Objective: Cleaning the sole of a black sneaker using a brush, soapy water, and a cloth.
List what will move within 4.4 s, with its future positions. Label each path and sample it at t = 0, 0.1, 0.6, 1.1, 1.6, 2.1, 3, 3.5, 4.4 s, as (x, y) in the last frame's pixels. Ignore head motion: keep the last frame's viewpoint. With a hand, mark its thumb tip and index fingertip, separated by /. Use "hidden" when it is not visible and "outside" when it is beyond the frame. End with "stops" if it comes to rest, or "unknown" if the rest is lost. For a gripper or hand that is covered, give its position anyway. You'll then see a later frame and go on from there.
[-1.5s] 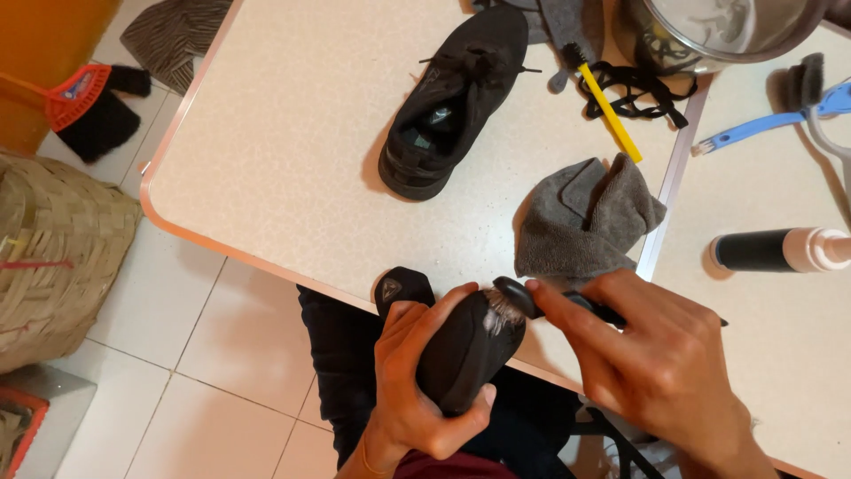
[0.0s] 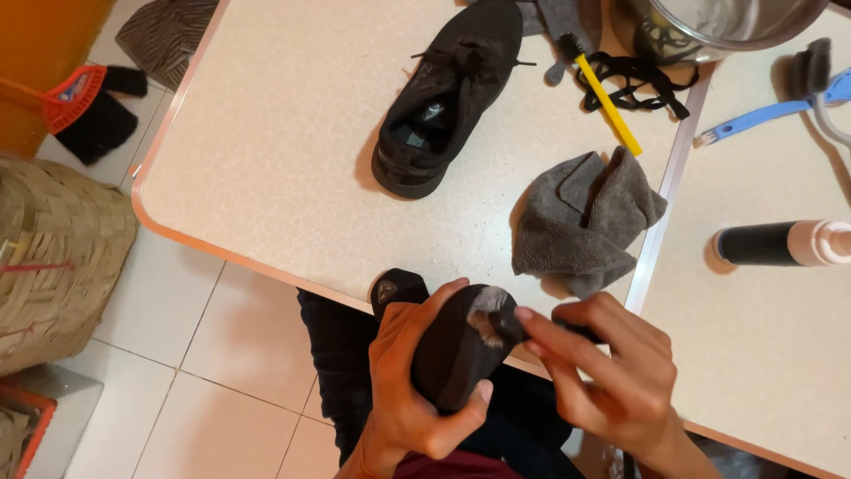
black sneaker without laces: (456, 343) (458, 343) (455, 344) (460, 348) (457, 342) (453, 341) (447, 339) (443, 337) (401, 344)
black-handled scrub brush: (548, 329) (553, 285) (553, 289) (550, 288) (546, 291) (550, 309) (551, 296) (543, 270) (592, 32)
left hand: (486, 386)/(462, 287) (485, 387)/(464, 287) (480, 388)/(460, 288) (487, 394)/(472, 293) (483, 387)/(463, 288) (480, 383)/(463, 285) (471, 381)/(448, 283) (470, 375)/(446, 282) (431, 386)/(396, 281)
right hand: (532, 326)/(524, 310) (553, 290)/(549, 273) (551, 296)/(553, 282) (552, 292)/(543, 273) (548, 297)/(535, 273) (538, 309)/(526, 288) (544, 297)/(538, 283) (551, 270)/(543, 255) (618, 61)/(602, 22)

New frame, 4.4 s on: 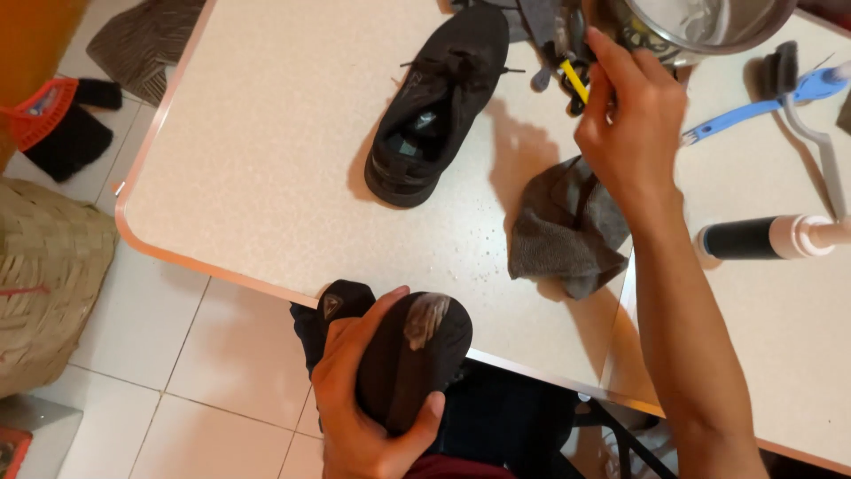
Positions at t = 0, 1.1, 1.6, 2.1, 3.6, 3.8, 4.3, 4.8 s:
black sneaker without laces: (408, 357) (269, 399) (242, 407) (143, 477) (474, 383) (466, 399) (469, 407) (470, 380)
black-handled scrub brush: (580, 40) (589, 73) stops
gray cleaning cloth: (568, 229) (426, 270) (567, 334) (415, 248) (547, 309) (534, 323) (536, 333) (547, 314)
left hand: (440, 397)/(400, 293) (323, 420)/(262, 294) (235, 459)/(150, 353) outside (493, 428)/(483, 318) (496, 422)/(487, 358) (493, 432)/(493, 384) (499, 424)/(485, 327)
right hand: (605, 67)/(589, 30) (377, 347)/(378, 294) (529, 368)/(538, 335) (403, 259)/(403, 242) (571, 274)/(556, 303) (523, 384)/(498, 329) (528, 382)/(509, 341) (533, 356)/(542, 347)

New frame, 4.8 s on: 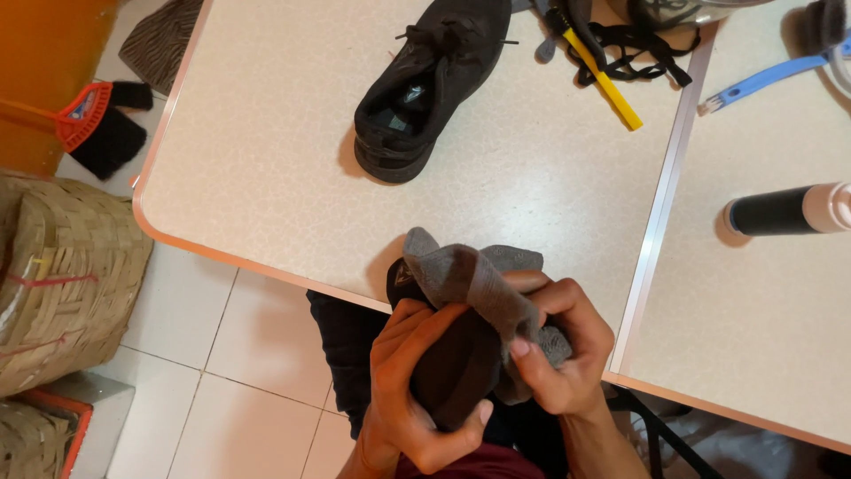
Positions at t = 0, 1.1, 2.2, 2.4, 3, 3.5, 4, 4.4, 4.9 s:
black sneaker without laces: (453, 362) (450, 346) (459, 342) (463, 341) (458, 342) (461, 339) (462, 341) (452, 341) (468, 351)
gray cleaning cloth: (481, 293) (524, 260) (581, 276) (575, 270) (569, 272) (546, 276) (541, 281) (527, 280) (519, 269)
left hand: (483, 406)/(469, 310) (467, 391)/(445, 287) (491, 384)/(470, 280) (492, 386)/(476, 279) (483, 388)/(470, 282) (488, 385)/(473, 278) (490, 387)/(475, 280) (483, 388)/(481, 275) (490, 403)/(480, 290)
right hand: (518, 339)/(531, 330) (568, 298)/(605, 251) (522, 320)/(522, 313) (533, 294)/(525, 291) (547, 322)/(530, 311) (527, 298)/(514, 289) (533, 315)/(516, 304) (521, 319)/(509, 321) (536, 275)/(530, 277)

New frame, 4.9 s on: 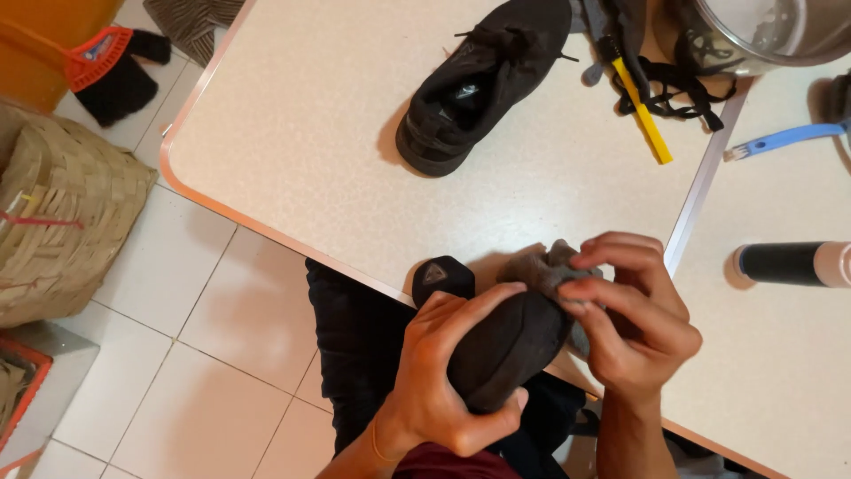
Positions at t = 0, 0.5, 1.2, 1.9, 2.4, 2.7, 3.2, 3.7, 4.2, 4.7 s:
black sneaker without laces: (501, 346) (498, 337) (478, 331) (477, 339) (496, 351) (473, 326) (477, 323) (474, 328) (466, 358) (470, 353)
gray cleaning cloth: (556, 277) (563, 273) (546, 277) (548, 287) (552, 276) (526, 261) (511, 262) (519, 264) (530, 266) (565, 275)
left hand: (516, 399)/(522, 289) (512, 368)/(504, 269) (493, 372)/(496, 273) (496, 390)/(504, 281) (522, 385)/(512, 281) (504, 367)/(494, 268) (504, 360)/(487, 265) (500, 364)/(493, 265) (463, 390)/(488, 284) (476, 373)/(478, 260)
right hand: (571, 285)/(565, 286) (566, 310)/(567, 296) (552, 324)/(552, 318) (514, 346)/(520, 342) (535, 308)/(537, 300) (507, 297)/(508, 301) (506, 292)/(506, 287) (499, 316)/(504, 312) (521, 306)/(528, 294) (535, 326)/(513, 311)

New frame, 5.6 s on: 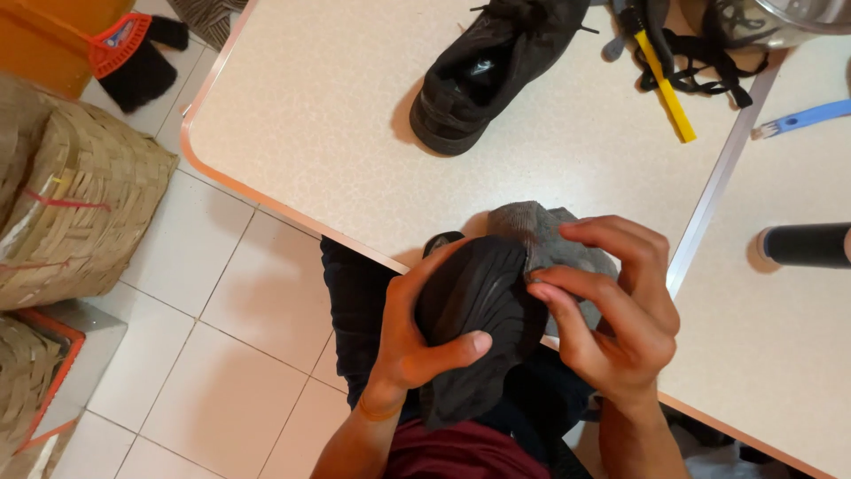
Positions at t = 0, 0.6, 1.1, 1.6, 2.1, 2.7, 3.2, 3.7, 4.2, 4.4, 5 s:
black sneaker without laces: (479, 319) (454, 343) (448, 334) (474, 325) (475, 284) (471, 272) (461, 277) (468, 276) (463, 273) (454, 276) (451, 273)
gray cleaning cloth: (552, 253) (519, 266) (496, 264) (554, 300) (540, 289) (535, 284) (539, 277) (536, 280) (536, 272) (533, 291) (531, 274)
left hand: (489, 331)/(487, 241) (471, 288)/(486, 282) (459, 275)/(475, 275) (456, 258)/(467, 279) (436, 245)/(464, 229) (425, 227)/(440, 255) (438, 249)/(444, 233) (448, 257)/(449, 220) (443, 265)/(446, 229) (431, 261)/(437, 225) (424, 271)/(428, 229)
right hand: (535, 276)/(544, 272) (469, 342)/(483, 333) (449, 380)/(453, 362) (550, 292)/(576, 269) (461, 316)/(473, 333) (444, 325)/(440, 320) (452, 327)/(470, 332) (466, 317)/(476, 321) (469, 298)/(483, 304) (458, 352)/(468, 361) (458, 316)/(467, 323)

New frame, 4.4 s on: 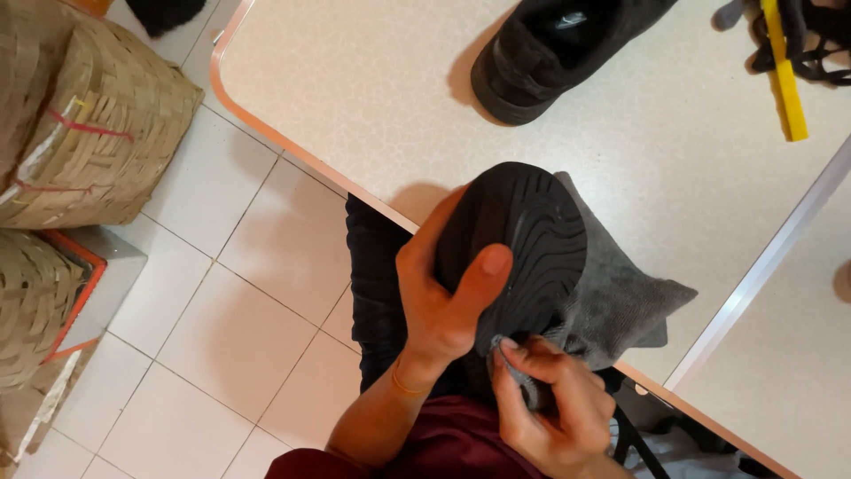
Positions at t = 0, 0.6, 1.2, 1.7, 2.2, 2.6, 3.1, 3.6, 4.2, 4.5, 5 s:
black sneaker without laces: (519, 266) (516, 262) (509, 269) (492, 260) (491, 256) (481, 254) (487, 249) (483, 254) (509, 256) (521, 243) (520, 262)
gray cleaning cloth: (612, 295) (622, 280) (617, 277) (609, 302) (624, 287) (627, 286) (611, 313) (623, 285) (702, 299) stops
left hand: (499, 247)/(501, 201) (489, 258)/(489, 205) (482, 238)/(489, 222) (455, 224)/(466, 230) (443, 213)/(460, 225) (426, 202)/(446, 216) (432, 208)/(439, 238) (423, 201)/(423, 241) (407, 164)/(456, 157) (405, 209)/(456, 150) (472, 250)/(475, 194)
right hand: (499, 344)/(510, 356) (508, 308)/(519, 317) (507, 344)/(520, 347) (480, 384)/(490, 385) (512, 347)/(524, 354) (514, 333)/(525, 336) (474, 366)/(489, 374) (523, 325)/(535, 323) (699, 334)/(754, 245) (519, 378)/(670, 337) outside

